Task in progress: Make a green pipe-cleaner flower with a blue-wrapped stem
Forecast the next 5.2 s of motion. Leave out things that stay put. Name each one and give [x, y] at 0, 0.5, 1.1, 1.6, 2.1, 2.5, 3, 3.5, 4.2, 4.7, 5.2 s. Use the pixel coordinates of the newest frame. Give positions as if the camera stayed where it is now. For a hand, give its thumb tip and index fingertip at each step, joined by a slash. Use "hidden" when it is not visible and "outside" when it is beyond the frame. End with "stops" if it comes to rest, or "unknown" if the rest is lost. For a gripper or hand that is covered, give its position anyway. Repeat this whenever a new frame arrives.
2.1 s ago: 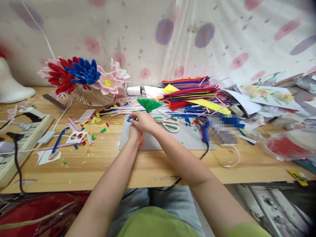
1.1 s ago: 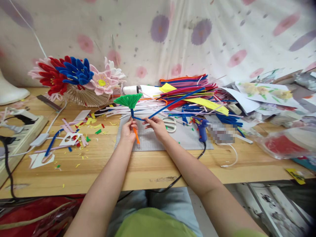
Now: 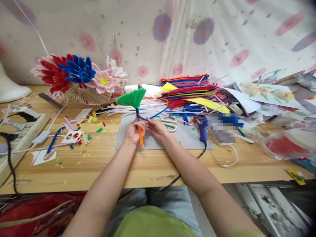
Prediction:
green pipe-cleaner flower with orange stem: [133, 99] [128, 103] [129, 95] [128, 93] [132, 73] [123, 86] [120, 98] [121, 101] [124, 97] [117, 96] [115, 102]
blue pipe cleaner: [157, 114] [157, 110] [138, 107] [138, 103] [142, 89] [138, 98] [140, 115] [146, 122] [157, 104] [141, 114] [138, 111]
left hand: [139, 118]/[139, 114] [140, 115]/[140, 116] [142, 110]/[141, 116] [142, 105]/[142, 112] [147, 93]/[146, 100] [145, 98]/[142, 104] [143, 98]/[141, 105] [139, 103]/[139, 108] [144, 105]/[145, 109] [140, 99]/[140, 102] [135, 107]/[135, 111]
right hand: [146, 119]/[147, 121] [141, 120]/[142, 123] [143, 113]/[144, 117] [144, 110]/[143, 114] [147, 98]/[148, 104] [146, 105]/[146, 110] [144, 114]/[138, 113] [142, 121]/[138, 120] [145, 108]/[147, 112] [142, 115]/[146, 121] [143, 109]/[142, 112]

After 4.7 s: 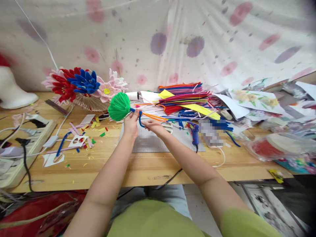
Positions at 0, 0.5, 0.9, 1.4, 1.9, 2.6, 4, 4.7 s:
green pipe-cleaner flower with orange stem: [119, 107] [118, 111] [115, 110] [116, 109] [114, 110] [111, 110] [111, 116] [116, 119]
blue pipe cleaner: [140, 120] [138, 118] [136, 119] [139, 117] [133, 119] [130, 120] [134, 121] [133, 122]
left hand: [139, 109]/[140, 111] [135, 115]/[135, 118] [134, 111]/[134, 113] [134, 113]/[135, 116] [131, 115]/[132, 117] [129, 116]/[130, 118] [130, 116]/[130, 118] [136, 121]/[133, 121]
right hand: [142, 121]/[144, 126] [142, 117]/[142, 119] [137, 125]/[136, 129] [145, 111]/[144, 116] [137, 122]/[137, 125] [136, 123]/[135, 128] [134, 132]/[133, 134] [138, 129]/[138, 131]

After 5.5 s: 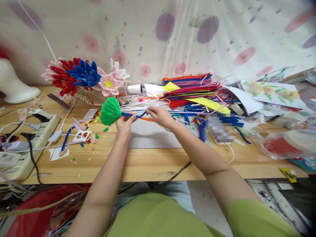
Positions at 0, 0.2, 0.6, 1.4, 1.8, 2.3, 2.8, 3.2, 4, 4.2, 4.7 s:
right hand: [147, 111]/[147, 115] [146, 113]/[145, 118] [146, 110]/[146, 115] [146, 112]/[146, 118] [145, 110]/[144, 115] [142, 122]/[142, 126] [144, 125]/[144, 129] [150, 110]/[151, 115] [148, 120]/[149, 126] [147, 123]/[147, 128] [151, 110]/[151, 115]

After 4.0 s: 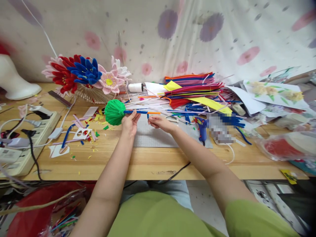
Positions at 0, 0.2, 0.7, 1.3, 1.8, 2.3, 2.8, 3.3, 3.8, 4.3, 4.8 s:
green pipe-cleaner flower with orange stem: [115, 112] [113, 111] [111, 108] [118, 102] [118, 110] [125, 105] [113, 105] [113, 102] [113, 105] [115, 105] [115, 104]
blue pipe cleaner: [140, 112] [139, 112] [138, 112] [139, 115] [137, 119] [141, 119] [136, 113] [135, 115] stops
left hand: [136, 110]/[133, 111] [137, 109]/[134, 110] [136, 110]/[132, 110] [140, 114]/[138, 111] [146, 118]/[143, 119] [151, 121]/[146, 120] [144, 113]/[139, 112] [144, 117]/[140, 114] [142, 115]/[138, 115] [144, 120]/[141, 116] [150, 120]/[141, 117]
right hand: [148, 119]/[149, 125] [147, 122]/[147, 127] [151, 109]/[152, 113] [145, 120]/[145, 123] [148, 117]/[148, 119] [150, 118]/[154, 122] [146, 120]/[146, 125] [148, 117]/[149, 120] [146, 117]/[148, 122] [145, 124]/[147, 126] [146, 119]/[148, 122]

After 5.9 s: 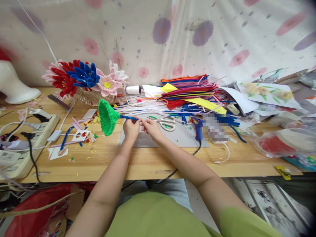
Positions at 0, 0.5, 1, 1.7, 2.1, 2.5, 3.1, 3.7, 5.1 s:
green pipe-cleaner flower with orange stem: [108, 117] [110, 107] [106, 115] [107, 121] [108, 111] [109, 112] [101, 116] [105, 118] [110, 115]
blue hot glue gun: [198, 125] [198, 125] [198, 125] [198, 125] [198, 125] [198, 125] [198, 125] [198, 124] [158, 119]
right hand: [142, 120]/[141, 126] [143, 118]/[146, 123] [144, 119]/[145, 122] [144, 122]/[144, 124] [145, 117]/[146, 119] [146, 123]/[148, 124] [142, 123]/[142, 125] [183, 130]/[187, 139] [154, 124]/[154, 122]

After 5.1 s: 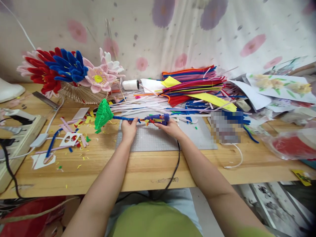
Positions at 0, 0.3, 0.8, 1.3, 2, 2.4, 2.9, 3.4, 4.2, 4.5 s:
green pipe-cleaner flower with orange stem: [103, 115] [103, 115] [104, 114] [104, 114] [103, 115] [100, 118] [98, 121] [100, 121] [103, 118] [105, 118]
blue hot glue gun: [160, 119] [159, 119] [160, 119] [160, 119] [177, 116] [208, 124] [204, 123] [203, 129] stops
right hand: [155, 124]/[155, 121] [155, 125]/[155, 122] [155, 124]/[155, 121] [156, 124]/[155, 121] [168, 119]/[168, 117] [200, 125]/[202, 126] [198, 124]/[204, 124] [177, 131]/[181, 132] [142, 127]/[144, 123] [143, 124]/[145, 123]

